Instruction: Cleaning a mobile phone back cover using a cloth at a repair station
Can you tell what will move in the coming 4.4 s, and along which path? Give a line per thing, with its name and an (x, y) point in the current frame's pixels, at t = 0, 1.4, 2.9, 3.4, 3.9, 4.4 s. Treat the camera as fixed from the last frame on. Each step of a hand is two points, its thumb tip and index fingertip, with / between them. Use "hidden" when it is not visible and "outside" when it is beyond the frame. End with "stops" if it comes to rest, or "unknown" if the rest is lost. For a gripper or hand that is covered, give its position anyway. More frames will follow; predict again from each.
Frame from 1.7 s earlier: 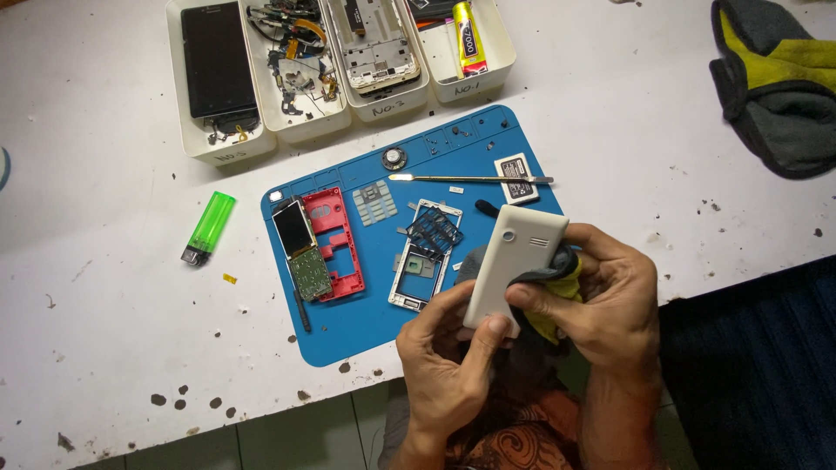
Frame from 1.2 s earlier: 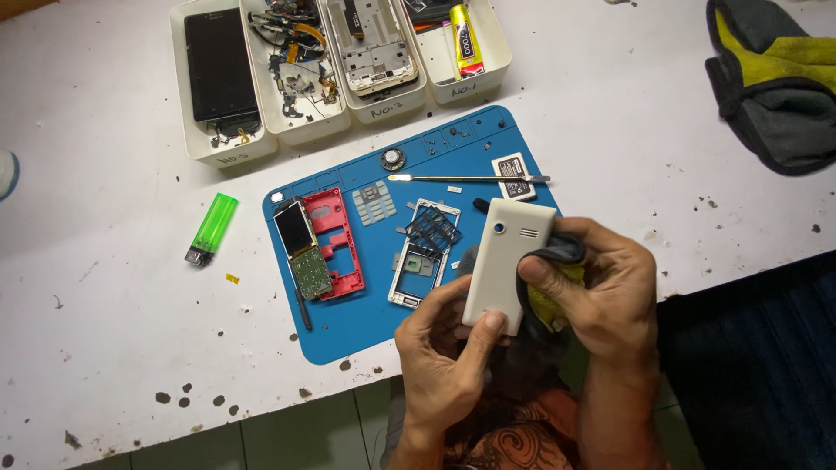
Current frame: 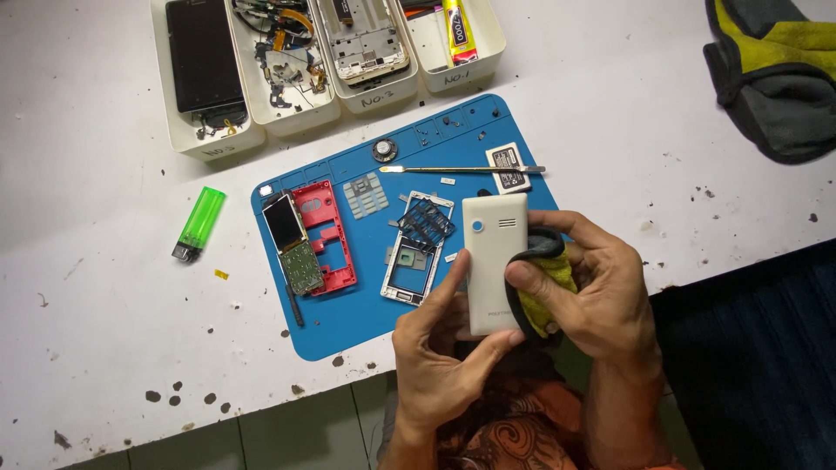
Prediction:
white phone back cover: (495, 265) (431, 249) (462, 270) (468, 274) stops
grey and yellow cloth: (543, 282) (516, 291) (525, 290) (521, 285) (514, 284) (509, 286)
left hand: (519, 332)/(462, 251) (442, 282)/(430, 278) (462, 299)/(459, 284) (465, 299)/(464, 296) (474, 301)/(473, 287) (472, 300)/(474, 290)
right hand: (513, 272)/(521, 220) (501, 319)/(515, 221) (503, 283)/(506, 250) (498, 263)/(499, 237) (487, 274)/(498, 234) (472, 294)/(488, 224)

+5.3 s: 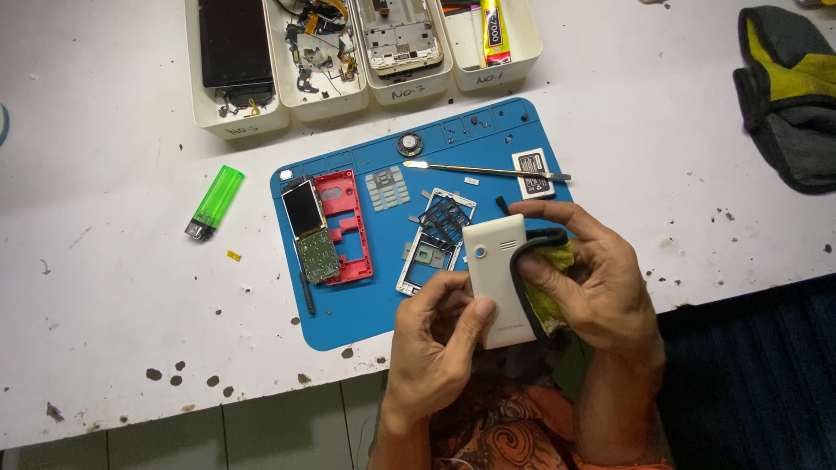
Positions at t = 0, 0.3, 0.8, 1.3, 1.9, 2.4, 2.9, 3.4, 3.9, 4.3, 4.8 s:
white phone back cover: (500, 282) (504, 283) (499, 281) (504, 285) (504, 286) (503, 288) (515, 288) (512, 292) (514, 289) (498, 278) (500, 265)
grey and yellow cloth: (545, 287) (527, 288) (532, 286) (539, 280) (540, 280) (535, 275) (524, 272) (553, 282) (565, 268) (546, 276) (536, 285)
left hand: (490, 301)/(490, 282) (503, 307)/(502, 296) (501, 304)/(502, 292) (506, 307)/(504, 298) (504, 307)/(507, 295) (506, 311)/(507, 300) (500, 311)/(506, 304) (501, 310)/(500, 300) (504, 308)/(503, 297) (493, 299)/(492, 288) (499, 299)/(500, 288)
right hand: (520, 262)/(516, 211) (493, 285)/(512, 205) (503, 279)/(522, 197) (514, 246)/(513, 193) (518, 239)/(515, 193) (513, 230)/(512, 200) (486, 255)/(533, 192) (536, 255)/(533, 207) (559, 209)/(533, 207) (509, 282)/(531, 202) (495, 286)/(516, 202)

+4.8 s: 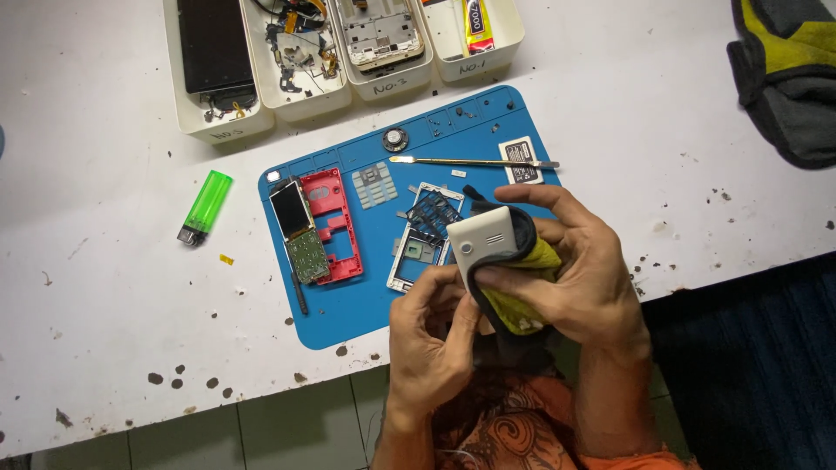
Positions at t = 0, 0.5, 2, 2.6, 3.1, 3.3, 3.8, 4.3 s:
white phone back cover: (483, 258) (482, 256) (493, 272) (477, 275) (474, 271) (485, 288) (452, 268) (480, 240)
grey and yellow cloth: (520, 277) (516, 273) (502, 266) (523, 287) (528, 296) (542, 309) (578, 293) (598, 297)
left hand: (483, 293)/(485, 281) (482, 293)/(483, 279) (483, 298)/(486, 288) (473, 296)/(474, 279) (469, 293)/(465, 281) (482, 311)/(479, 290) (446, 304)/(417, 253) (478, 271)/(448, 213)
right hand: (479, 280)/(497, 194) (475, 284)/(499, 190) (461, 246)/(494, 176) (491, 284)/(499, 198) (494, 289)/(495, 242) (510, 296)/(506, 261) (672, 184)/(607, 197) (587, 290)/(623, 179)

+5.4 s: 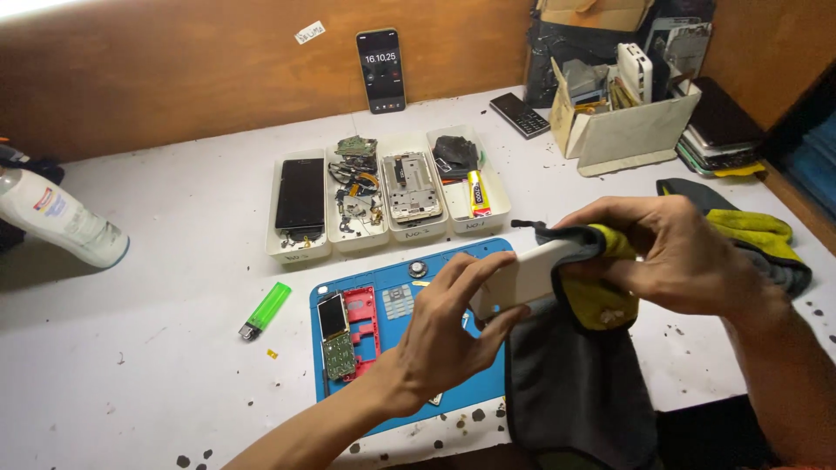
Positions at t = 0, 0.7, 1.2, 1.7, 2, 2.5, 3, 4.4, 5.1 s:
white phone back cover: (525, 278) (457, 320) (452, 337) (452, 338) (450, 340) (449, 337) (448, 342) (448, 347) (447, 352)
grey and yellow cloth: (584, 339) (545, 362) (532, 367) (531, 369) (527, 369) (530, 367) (525, 367) (523, 373) (527, 377)
left hand: (522, 312)/(511, 254) (460, 345)/(455, 293) (455, 363)/(447, 313) (455, 363)/(446, 311) (459, 362)/(448, 318) (455, 363)/(438, 314) (462, 362)/(444, 321) (463, 368)/(438, 323) (465, 376)/(437, 326)
right hand: (575, 273)/(556, 231) (485, 337)/(478, 309) (486, 358)/(473, 328) (498, 337)/(478, 326) (484, 349)/(484, 331) (495, 333)/(481, 325) (478, 341)/(470, 331) (470, 363)/(469, 335) (484, 356)/(465, 337)

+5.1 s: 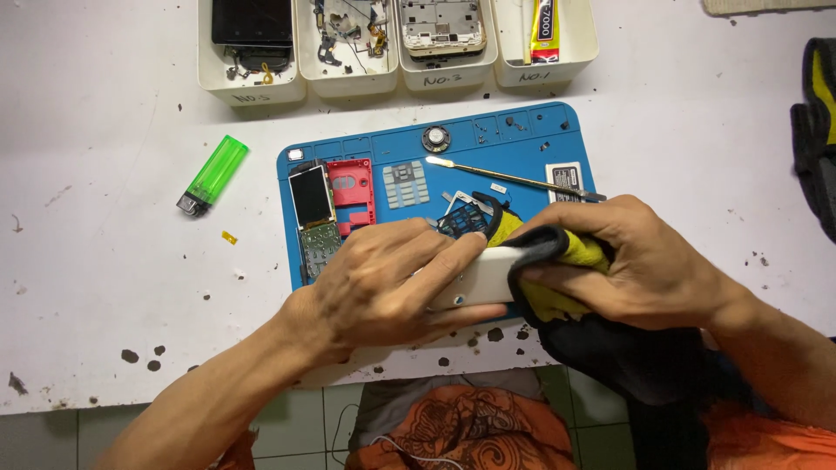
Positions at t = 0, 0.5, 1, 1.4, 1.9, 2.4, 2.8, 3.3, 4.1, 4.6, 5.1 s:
white phone back cover: (486, 277) (491, 269) (488, 271) (490, 275) (489, 275) (488, 275) (512, 271) (509, 255) (586, 279) (601, 312) (570, 326)
grey and yellow cloth: (594, 320) (595, 318) (587, 318) (578, 311) (578, 306) (589, 317) (614, 309) (627, 310) (643, 327) (644, 325) (630, 307)
left hand: (506, 310)/(477, 239) (495, 297)/(485, 225) (502, 299)/(488, 233) (493, 304)/(486, 243) (492, 308)/(480, 238) (500, 301)/(486, 236) (493, 304)/(492, 230) (496, 295)/(480, 225) (559, 330)/(540, 264) (590, 356)/(576, 305) (554, 331)/(580, 314)
right hand: (531, 279)/(507, 250) (534, 266)/(521, 240) (519, 277)/(516, 242) (501, 313)/(513, 256) (503, 317)/(509, 256) (502, 292)/(506, 251) (558, 255)/(522, 231) (565, 249)/(562, 212) (630, 297)/(667, 182) (660, 284)/(666, 213) (644, 261)/(643, 243)

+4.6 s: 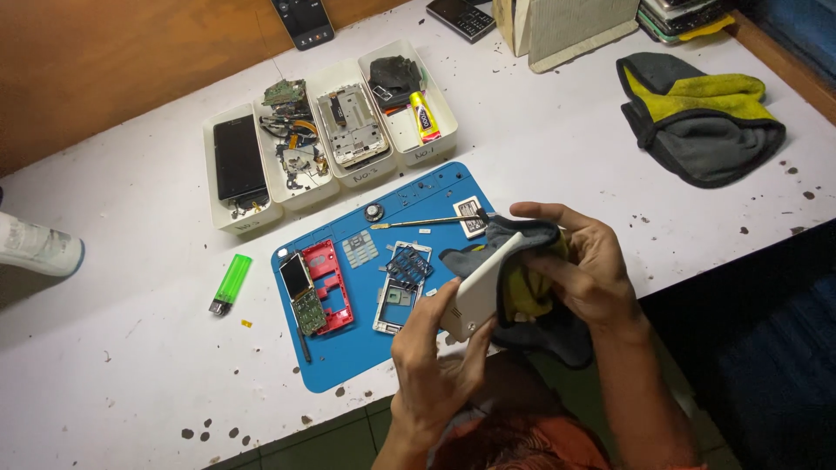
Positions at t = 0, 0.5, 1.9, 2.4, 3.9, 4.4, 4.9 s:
white phone back cover: (481, 286) (474, 306) (486, 291) (461, 283) (477, 279) (468, 282) (425, 285)
grey and yellow cloth: (529, 290) (522, 282) (536, 296) (560, 254) (523, 305) (527, 301) (647, 204)
left hand: (493, 322)/(455, 284) (476, 317)/(464, 291) (487, 325)/(458, 289) (446, 308)/(440, 297) (476, 307)/(467, 297) (460, 308)/(459, 287) (427, 317)/(411, 268)
right hand: (523, 257)/(513, 210) (517, 246)/(512, 235) (533, 285)/(542, 241) (573, 210)/(571, 209) (500, 283)/(508, 239) (514, 255)/(499, 232) (697, 202)/(699, 163)

